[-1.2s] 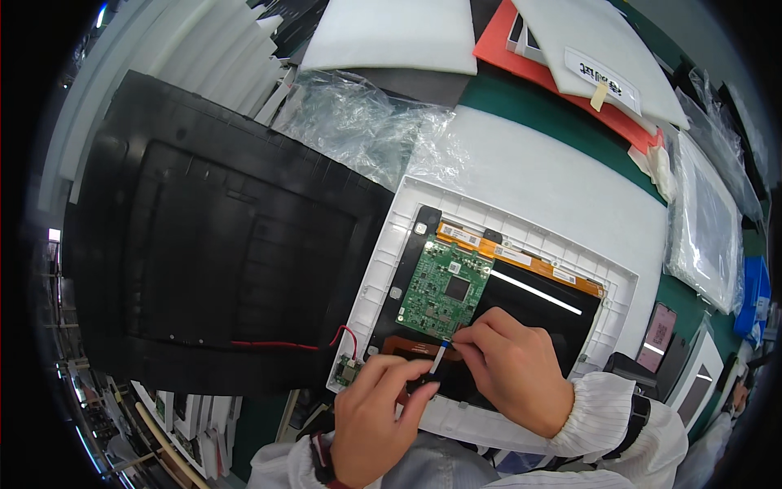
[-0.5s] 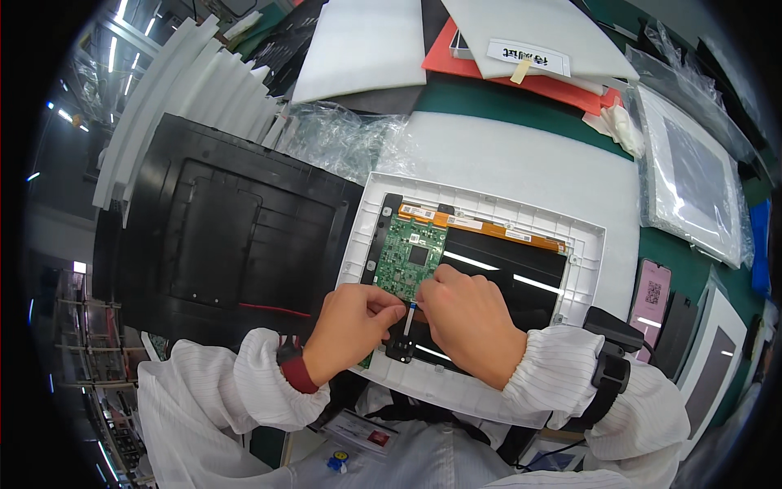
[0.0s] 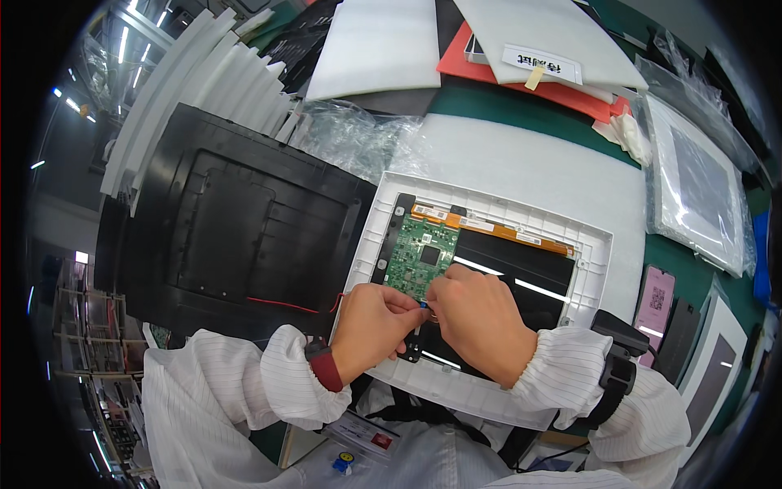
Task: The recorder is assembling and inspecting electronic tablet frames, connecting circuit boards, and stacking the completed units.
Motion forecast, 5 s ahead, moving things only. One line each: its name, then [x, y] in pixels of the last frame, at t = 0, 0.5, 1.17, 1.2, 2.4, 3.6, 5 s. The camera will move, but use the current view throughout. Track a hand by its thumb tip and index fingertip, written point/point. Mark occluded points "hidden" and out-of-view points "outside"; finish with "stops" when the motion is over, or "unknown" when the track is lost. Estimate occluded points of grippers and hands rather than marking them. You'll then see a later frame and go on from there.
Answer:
right hand: [441, 309]/[441, 302] [447, 314]/[441, 300] [441, 308]/[443, 301] [442, 310]/[442, 301] [437, 328]/[442, 321] [426, 316]/[424, 323] [435, 293]/[445, 287]

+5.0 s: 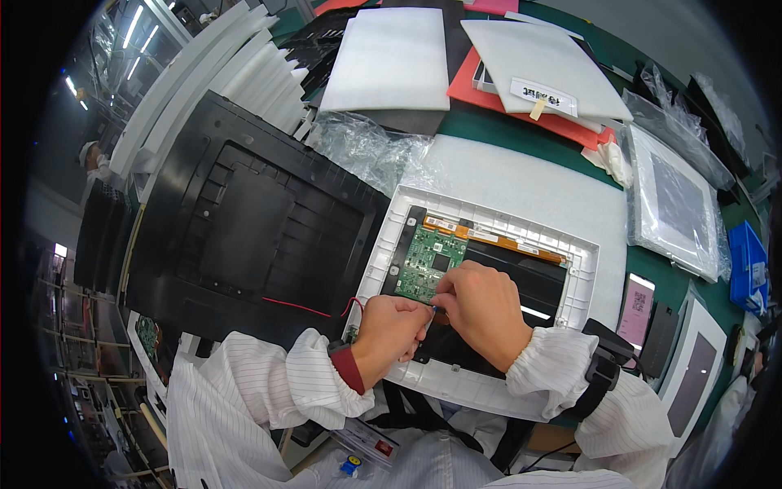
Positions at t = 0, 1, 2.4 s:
black plastic back cover: [253, 225] [253, 225] [481, 299]
left hand: [433, 310]/[432, 320] [429, 308]/[429, 318] [453, 396]/[474, 392]
right hand: [443, 298]/[451, 293] [438, 297]/[449, 285] [586, 341]/[590, 318]

